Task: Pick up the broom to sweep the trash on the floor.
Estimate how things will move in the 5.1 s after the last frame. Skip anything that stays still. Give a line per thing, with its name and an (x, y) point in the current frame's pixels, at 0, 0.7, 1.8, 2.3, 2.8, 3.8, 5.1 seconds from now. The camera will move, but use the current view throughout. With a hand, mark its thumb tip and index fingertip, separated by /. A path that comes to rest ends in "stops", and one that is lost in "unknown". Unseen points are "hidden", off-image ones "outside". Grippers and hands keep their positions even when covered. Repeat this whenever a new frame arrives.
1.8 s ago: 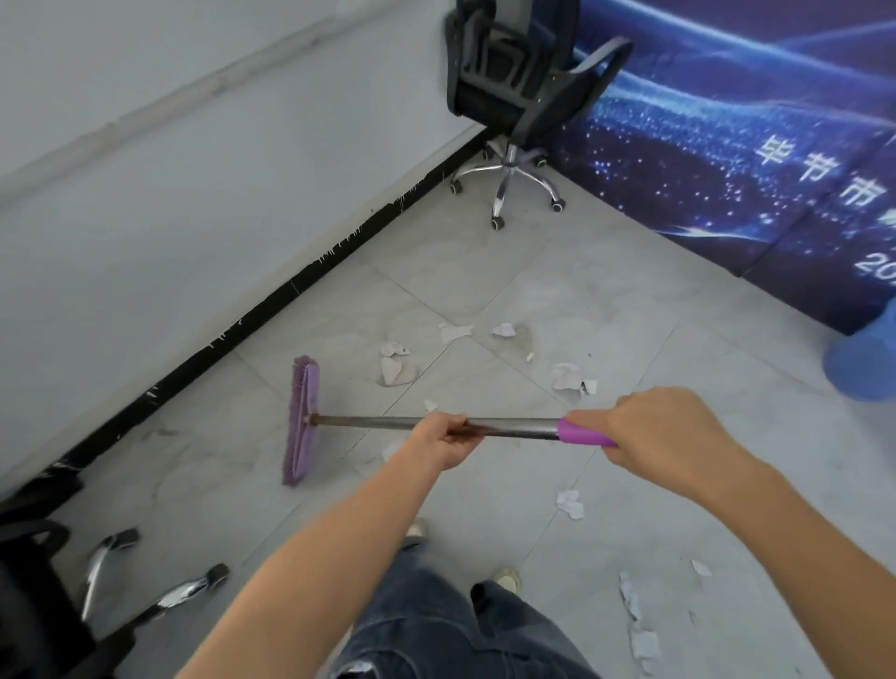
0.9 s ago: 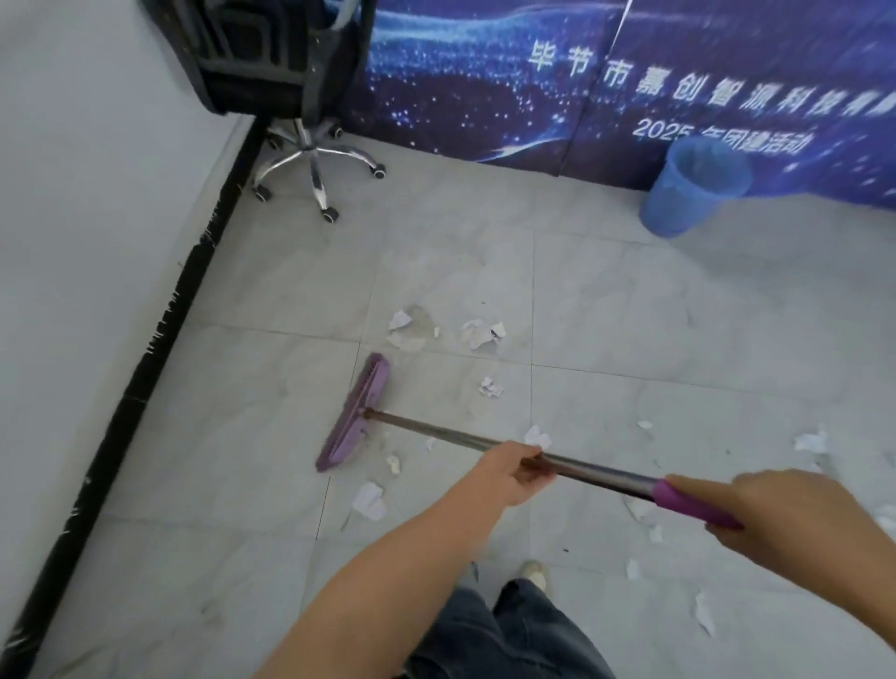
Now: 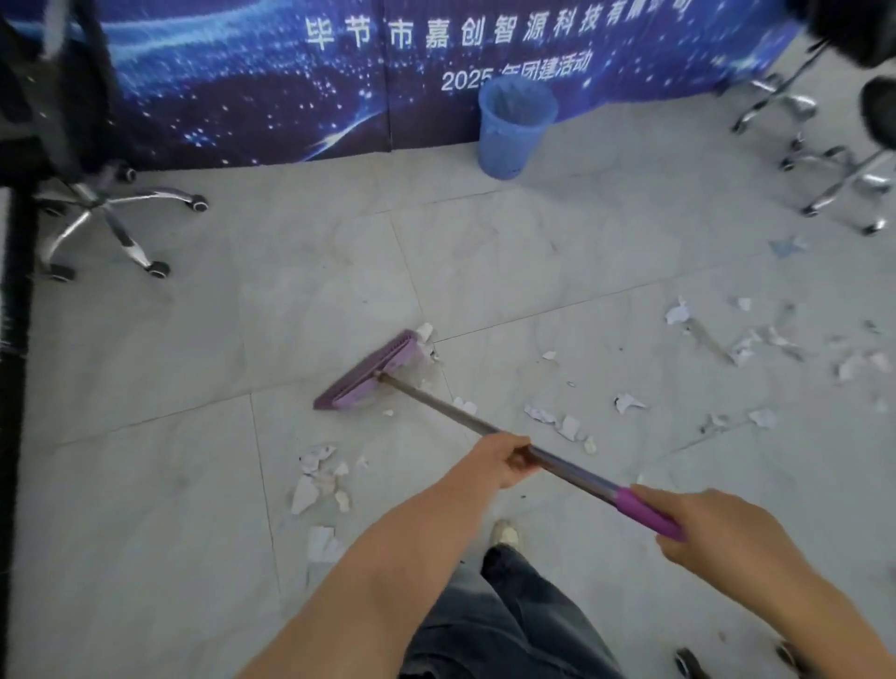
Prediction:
purple broom with metal handle: (469, 421) (365, 375) (606, 546) outside (659, 492) (551, 379) (746, 406)
bunch of white paper scraps: (420, 361) (463, 417) (463, 417) (463, 417) (488, 445) (504, 358) (721, 332)
left hand: (533, 446)/(531, 443) (400, 397)/(403, 397) (612, 498)/(626, 499) (580, 642)/(597, 638) (634, 402)/(658, 400) (595, 366)/(600, 364) (751, 416)/(766, 411)
right hand: (652, 513)/(609, 471) (486, 463)/(461, 439) (785, 461)/(741, 469) (700, 572)/(672, 582) (819, 330)/(767, 357) (739, 305)/(708, 309) outside/(880, 387)

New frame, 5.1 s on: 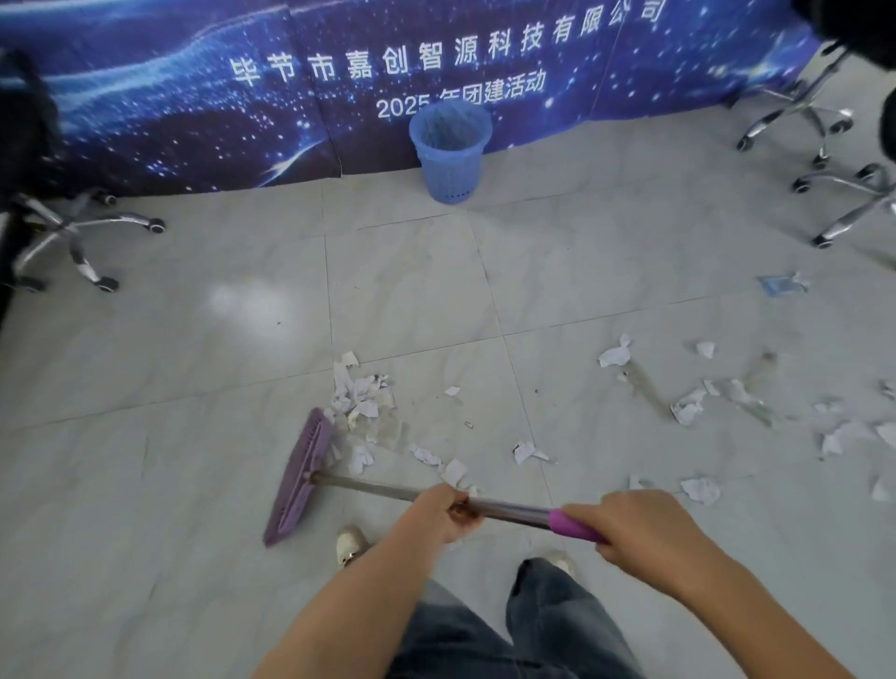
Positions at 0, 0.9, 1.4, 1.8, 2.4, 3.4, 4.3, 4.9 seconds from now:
purple broom with metal handle: (403, 493) (418, 400) (548, 460) (537, 451) (506, 570) outside outside outside
bunch of white paper scraps: (360, 402) (525, 405) (495, 440) (469, 442) (469, 442) (469, 442) (469, 442) outside
left hand: (469, 502)/(472, 499) (446, 427)/(447, 428) (625, 505)/(628, 503) (617, 480)/(609, 474) (547, 551)/(561, 552) (668, 613)/(684, 626) (849, 509)/(868, 511) (891, 403)/outside
right hand: (587, 511)/(544, 493) (572, 490)/(539, 440) (794, 591)/(718, 536) (795, 563)/(749, 518) (686, 516)/(649, 519) (886, 612)/(854, 586) outside outside

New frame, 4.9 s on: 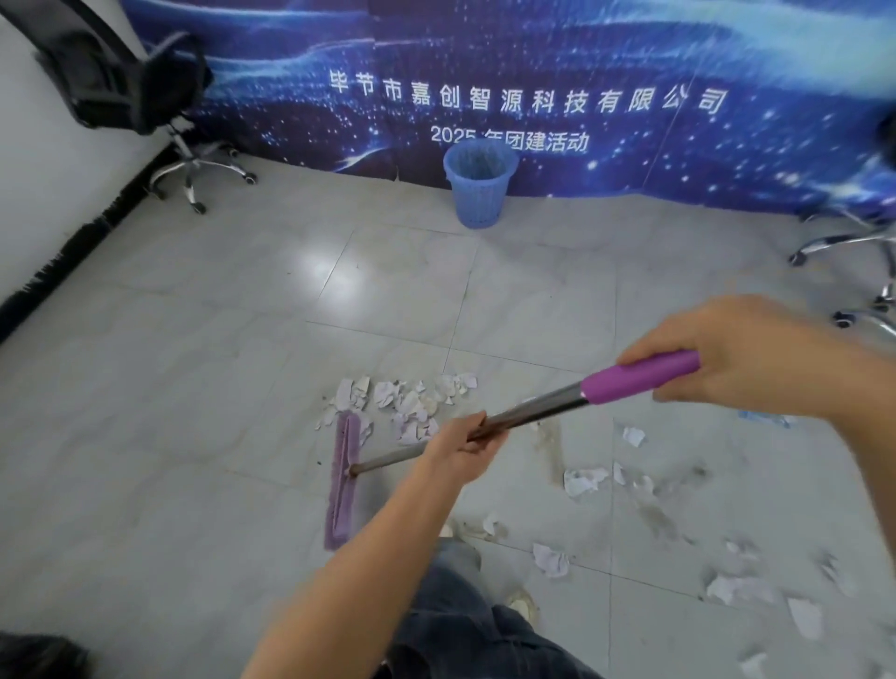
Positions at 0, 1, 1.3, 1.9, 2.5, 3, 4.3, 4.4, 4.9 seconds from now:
purple broom with metal handle: (416, 451) (536, 367) (486, 361) (433, 467) (785, 601) outside outside (833, 480) (769, 455)
bunch of white paper scraps: (403, 406) (462, 350) (515, 429) (515, 429) (515, 429) (515, 429) (515, 429) (515, 429) (772, 434)
left hand: (489, 415)/(488, 420) (612, 400)/(609, 396) (554, 392)/(553, 390) (468, 486)/(475, 484) (829, 573)/(834, 576) outside (849, 500)/(866, 498) (769, 480)/(785, 475) (748, 500)/(746, 494)
right hand: (636, 391)/(599, 367) (792, 434)/(725, 349) (701, 398)/(655, 344) (593, 484)/(561, 473) outside outside outside outside outside

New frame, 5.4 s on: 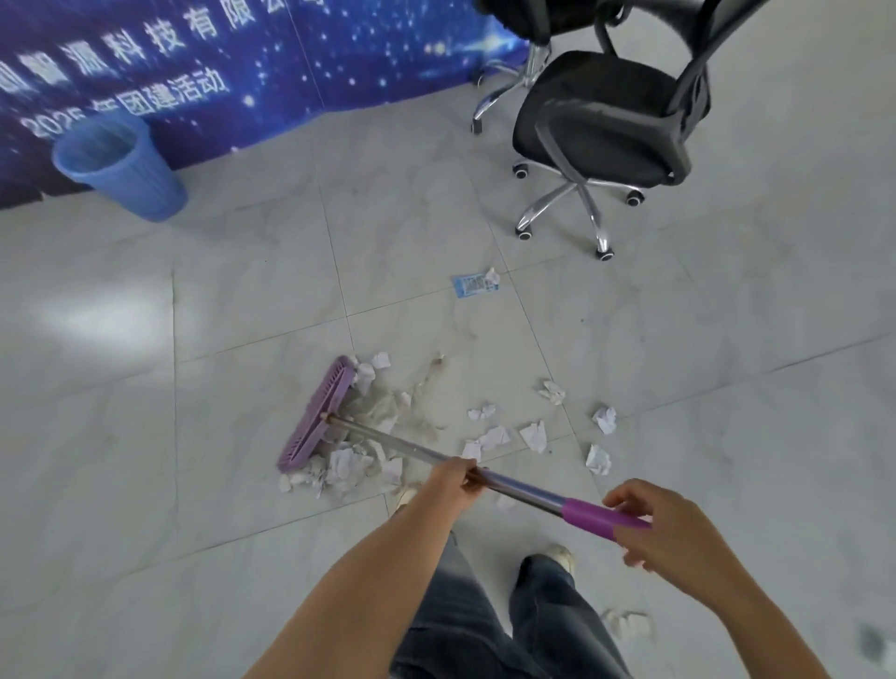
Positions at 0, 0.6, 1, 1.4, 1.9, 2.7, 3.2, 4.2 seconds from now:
purple broom with metal handle: (420, 454) (546, 554) (465, 608) (664, 538) (579, 413) (530, 354) (589, 508) (451, 473)
bunch of white paper scraps: (356, 448) (525, 498) (525, 498) (532, 475) (525, 437) (525, 437) (516, 438) (637, 508)
small blue wrapper: (475, 284) (475, 284) (475, 284) (475, 284) (475, 284) (473, 308) (512, 351) (598, 446)
left hand: (481, 470)/(476, 466) (591, 537)/(590, 535) (505, 566)/(507, 564) (696, 477)/(706, 482) (638, 404)/(637, 402) (542, 414)/(544, 419) (614, 560)/(623, 555) (474, 508)/(478, 513)
right hand: (612, 528)/(603, 513) (797, 540)/(836, 564) (660, 553)/(678, 565) outside outside (600, 514)/(613, 489) outside (569, 665)/(573, 638)

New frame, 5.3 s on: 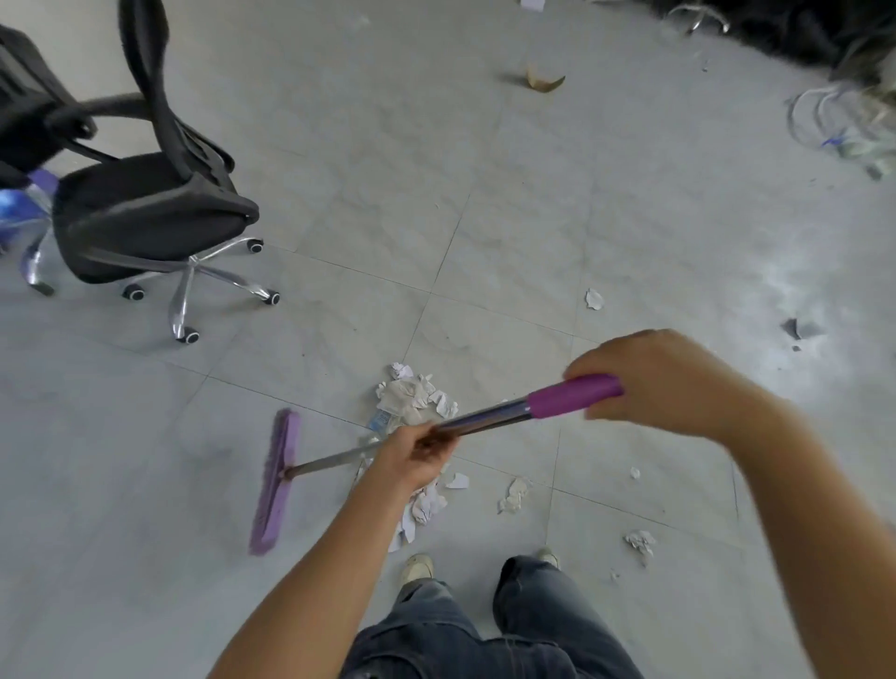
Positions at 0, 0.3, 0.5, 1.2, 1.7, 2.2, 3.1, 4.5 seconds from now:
purple broom with metal handle: (372, 448) (375, 515) (464, 506) (651, 314) (453, 293) (533, 296) (500, 345) (548, 452)
bunch of white paper scraps: (414, 420) (414, 420) (414, 420) (579, 317) (547, 261) (547, 259) (559, 409) (559, 409)
small blue wrapper: (378, 421) (378, 421) (378, 421) (455, 363) (545, 371) stops
left hand: (439, 423)/(445, 423) (413, 479)/(423, 477) (481, 470)/(490, 465) (645, 315)/(652, 311) (478, 328)/(483, 323) (563, 338)/(570, 332) (515, 388)/(525, 387) (582, 462)/(588, 471)
right hand: (572, 398)/(552, 374) (534, 420)/(532, 403) (593, 374)/(604, 368) outside/(867, 171) (593, 288)/(600, 278) (700, 293)/(708, 286) (652, 373)/(667, 361) (809, 514)/(844, 512)

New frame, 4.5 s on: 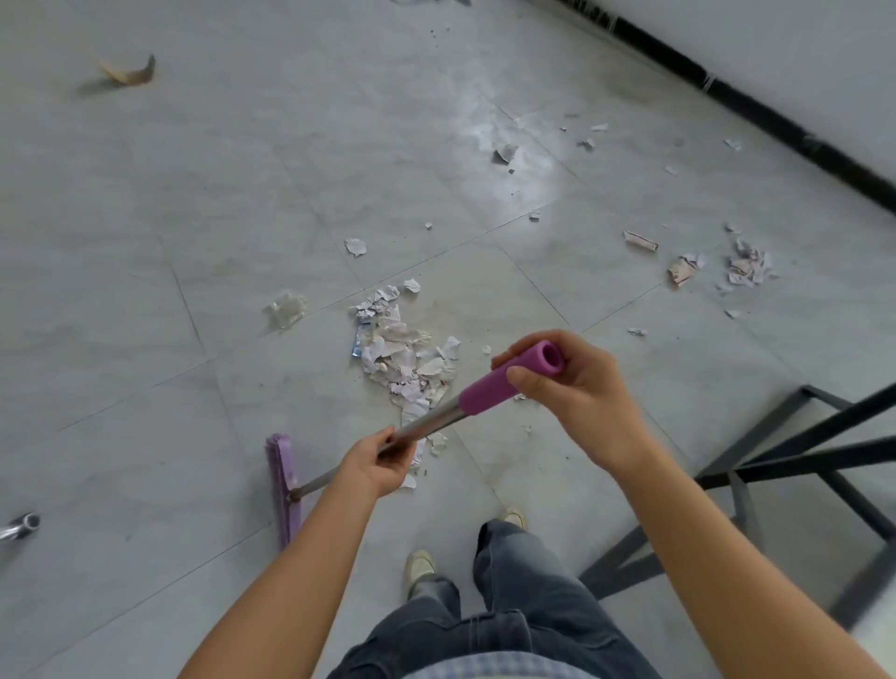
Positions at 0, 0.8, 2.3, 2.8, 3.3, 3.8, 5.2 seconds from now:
purple broom with metal handle: (330, 477) (648, 285) (501, 205) (510, 114) (514, 217) (677, 187) (632, 110)
bunch of white paper scraps: (406, 364) (406, 364) (493, 185) (501, 288) stops
left hand: (397, 426)/(402, 433) (588, 300)/(605, 295) (522, 222)/(528, 216) (485, 164)/(496, 161) (485, 256)/(493, 255) (644, 219)/(653, 215) (571, 161)/(586, 153)
right hand: (497, 372)/(508, 355) (761, 186)/(779, 153) (617, 78)/(629, 54) outside (580, 131)/(588, 110) (812, 72)/(819, 60) outside

